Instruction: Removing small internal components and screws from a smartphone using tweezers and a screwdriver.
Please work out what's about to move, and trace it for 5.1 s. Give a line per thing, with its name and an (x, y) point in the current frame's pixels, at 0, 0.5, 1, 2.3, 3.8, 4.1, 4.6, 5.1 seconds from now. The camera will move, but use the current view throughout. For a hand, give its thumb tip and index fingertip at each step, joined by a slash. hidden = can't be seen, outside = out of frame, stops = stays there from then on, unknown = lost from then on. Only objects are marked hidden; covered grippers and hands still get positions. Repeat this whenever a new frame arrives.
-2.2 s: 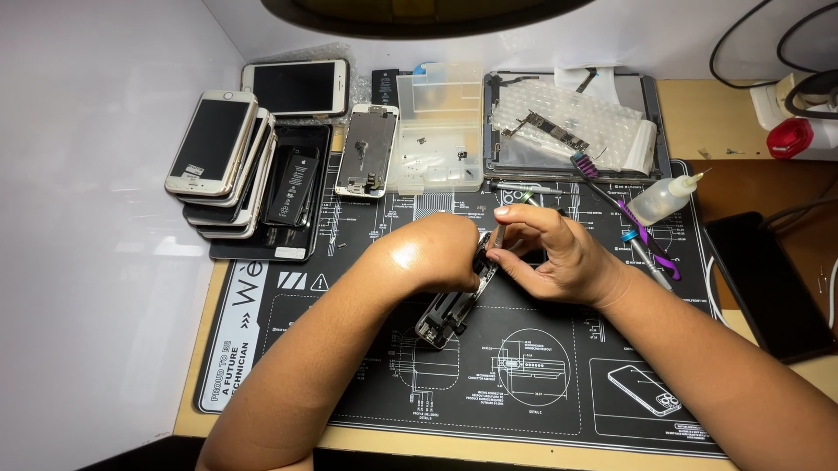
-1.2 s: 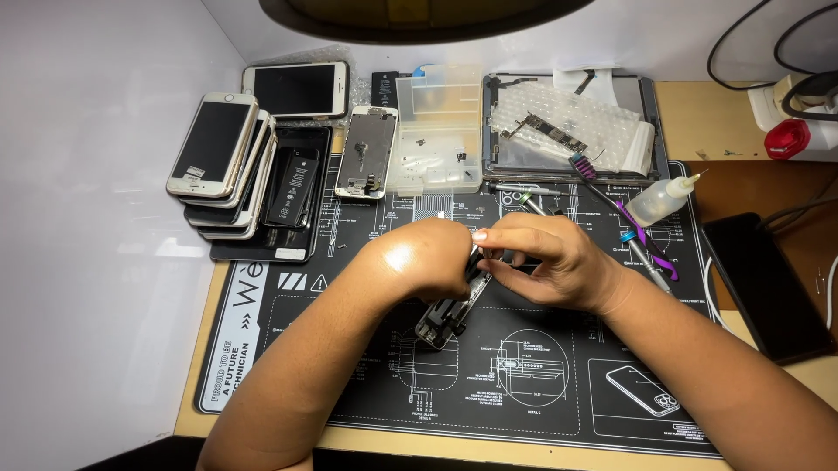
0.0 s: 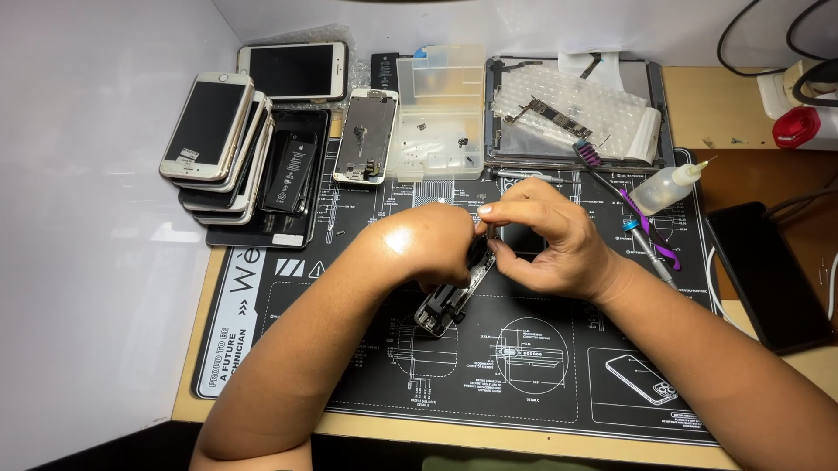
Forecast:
red-capped silver screwdriver: (487, 232) (489, 227) (491, 225) (543, 169) (522, 207) (527, 195) (548, 186) (523, 240)
left hand: (465, 279)/(448, 276) (458, 280)/(446, 273) (459, 280)/(444, 276) (439, 287)/(432, 292) (443, 287)/(446, 286) (443, 286)/(446, 285) (444, 284)/(449, 283) (435, 274)/(433, 282)
right hand: (479, 240)/(476, 209) (480, 237)/(481, 203) (485, 240)/(480, 202) (538, 177)/(571, 139) (510, 207)/(514, 202) (511, 199)/(525, 203) (528, 184)/(528, 190) (499, 249)/(566, 184)

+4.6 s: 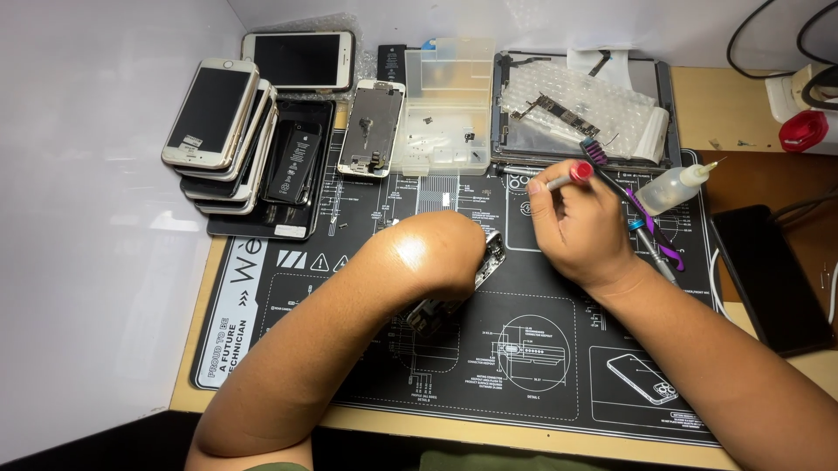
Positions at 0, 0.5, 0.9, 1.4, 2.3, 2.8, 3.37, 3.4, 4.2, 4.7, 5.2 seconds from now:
red-capped silver screwdriver: (555, 183) (529, 236) (499, 240) (493, 249) (482, 246) (478, 246) (481, 249) (480, 250) (480, 243) stops
right hand: (535, 180)/(535, 186) (505, 245)/(576, 180) (487, 256)/(506, 210) (482, 260)/(494, 222) (481, 258)/(479, 217) (482, 252)/(473, 216) (477, 262)/(473, 227) (475, 264)/(472, 228) (478, 258)/(475, 216) (486, 258)/(483, 213) (483, 257)/(483, 208)

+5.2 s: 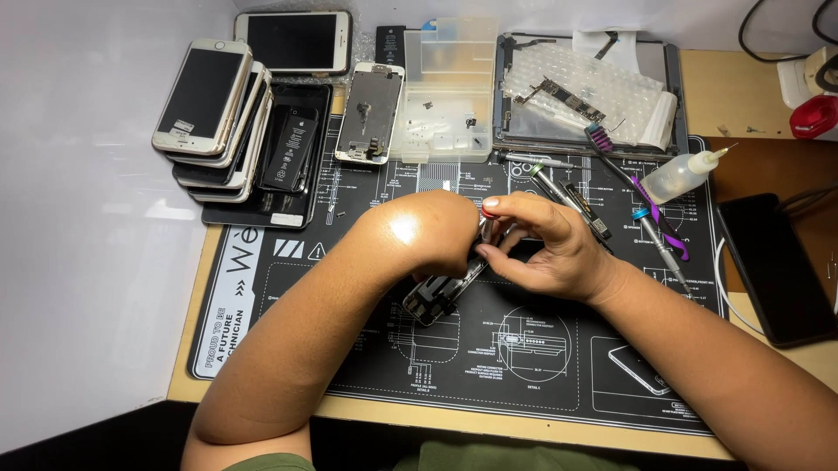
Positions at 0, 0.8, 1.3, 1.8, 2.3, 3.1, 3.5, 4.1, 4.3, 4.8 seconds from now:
red-capped silver screwdriver: (487, 229) (490, 228) (489, 231) (491, 225) (549, 175) (553, 166) (539, 181) (538, 190) (555, 176) (563, 168)
right hand: (484, 246)/(485, 196) (488, 245)/(495, 191) (487, 247)/(495, 198) (489, 243)/(496, 191) (536, 189)/(590, 128) (545, 176)/(551, 151) (532, 192)/(529, 187) (527, 198)/(532, 191) (536, 191)/(529, 189) (541, 186)/(531, 189)

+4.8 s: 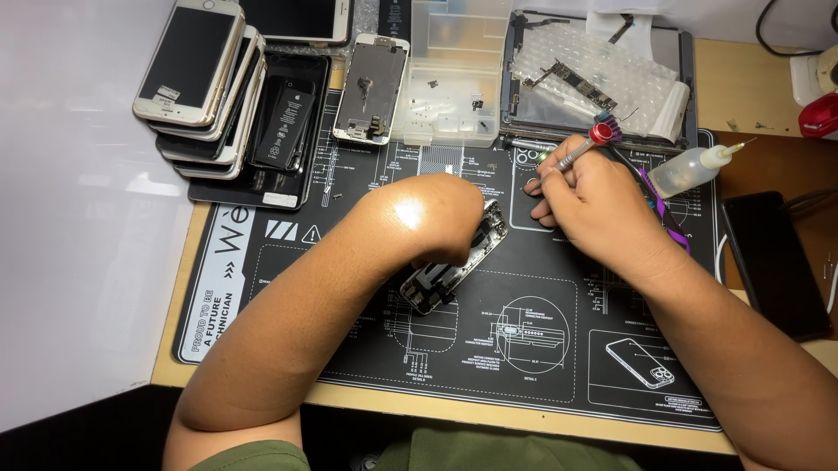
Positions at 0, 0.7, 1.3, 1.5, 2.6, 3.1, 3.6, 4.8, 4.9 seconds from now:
open silver phone housing: (460, 263) (517, 194) (546, 165) (533, 185) (520, 207) (521, 205) (530, 186) (538, 177) (537, 180)
red-capped silver screwdriver: (571, 157) (667, 139) (671, 136) (648, 140) (625, 151) (625, 152) (640, 148) (642, 137) (633, 136)
left hand: (447, 251)/(433, 259) (520, 193)/(503, 195) (532, 114)/(517, 81) (517, 126)/(520, 103) (517, 164)/(526, 164) (496, 169)/(529, 163) (499, 142)/(522, 112) (520, 106)/(534, 98) (521, 106)/(532, 101)
right hand: (548, 175)/(536, 177) (633, 131)/(617, 157) (581, 145)/(632, 155) (565, 157)/(611, 167) (547, 177)/(597, 179) (548, 176)/(598, 181) (562, 164)/(605, 173) (563, 149)/(606, 164) (561, 154)/(602, 167)

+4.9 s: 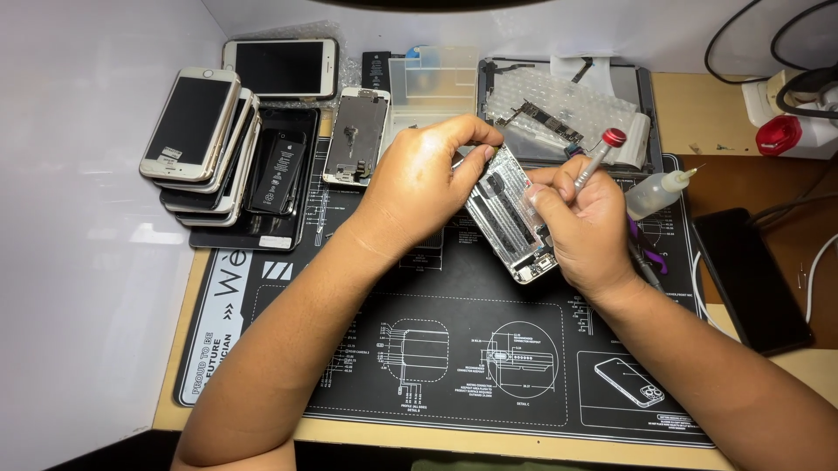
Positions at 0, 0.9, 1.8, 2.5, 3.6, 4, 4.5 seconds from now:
open silver phone housing: (508, 212) (518, 247) (525, 229) (523, 232) (518, 237) stops
red-capped silver screwdriver: (591, 169) (563, 175) (578, 167) (577, 169) (568, 173) stops
left hand: (486, 148)/(496, 142) (514, 181)/(526, 174) (504, 188)/(501, 179) (506, 176)/(504, 163) (510, 172)/(498, 172) (508, 168)/(498, 169) (506, 166)/(498, 170)
right hand: (529, 187)/(566, 197) (506, 206)/(548, 202) (522, 177)/(559, 191) (513, 197)/(556, 191) (507, 207)/(547, 198) stops

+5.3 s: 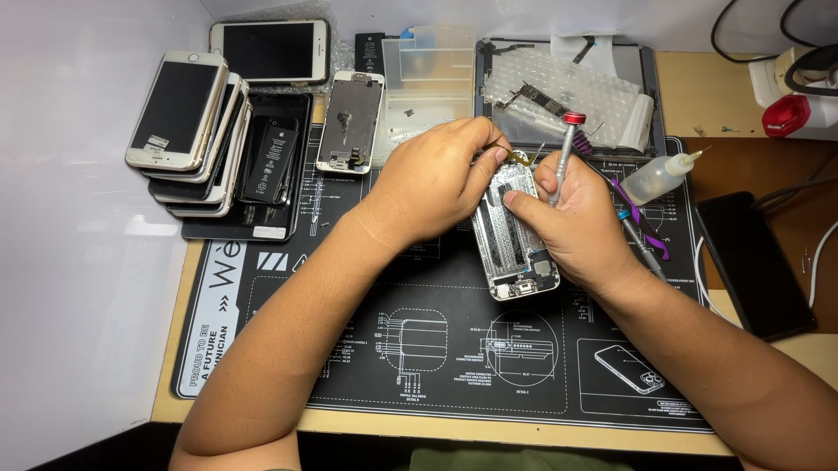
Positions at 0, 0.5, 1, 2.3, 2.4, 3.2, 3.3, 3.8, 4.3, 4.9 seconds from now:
open silver phone housing: (513, 226) (513, 226) (512, 229) (590, 157) (588, 159) (570, 170) (563, 175) (514, 217) (509, 215) (503, 216)
red-capped silver screwdriver: (563, 161) (562, 162) (561, 163) (690, 129) (688, 129) (663, 130) (651, 130) (575, 143) (577, 147) (584, 170)
small gold and black flex cable: (517, 157) (516, 156) (515, 151) (488, 197) (495, 211) (504, 219) (503, 221) hidden hidden hidden
left hand: (498, 149)/(492, 156) (496, 147)/(492, 154) (494, 144)/(493, 153) (477, 189)/(481, 202) (478, 206)/(486, 214) (486, 225)/(472, 215) (487, 224)/(470, 210) (507, 161)/(503, 126) (491, 154)/(509, 148) (498, 126)/(521, 140)
right hand: (499, 197)/(540, 190) (497, 198)/(539, 191) (499, 199)/(539, 190) (611, 139)/(648, 154) (611, 140)/(646, 154) (587, 148)/(627, 156) (579, 150)/(616, 157) (530, 181)/(558, 172) (547, 141)/(544, 158) (521, 171)/(527, 157)

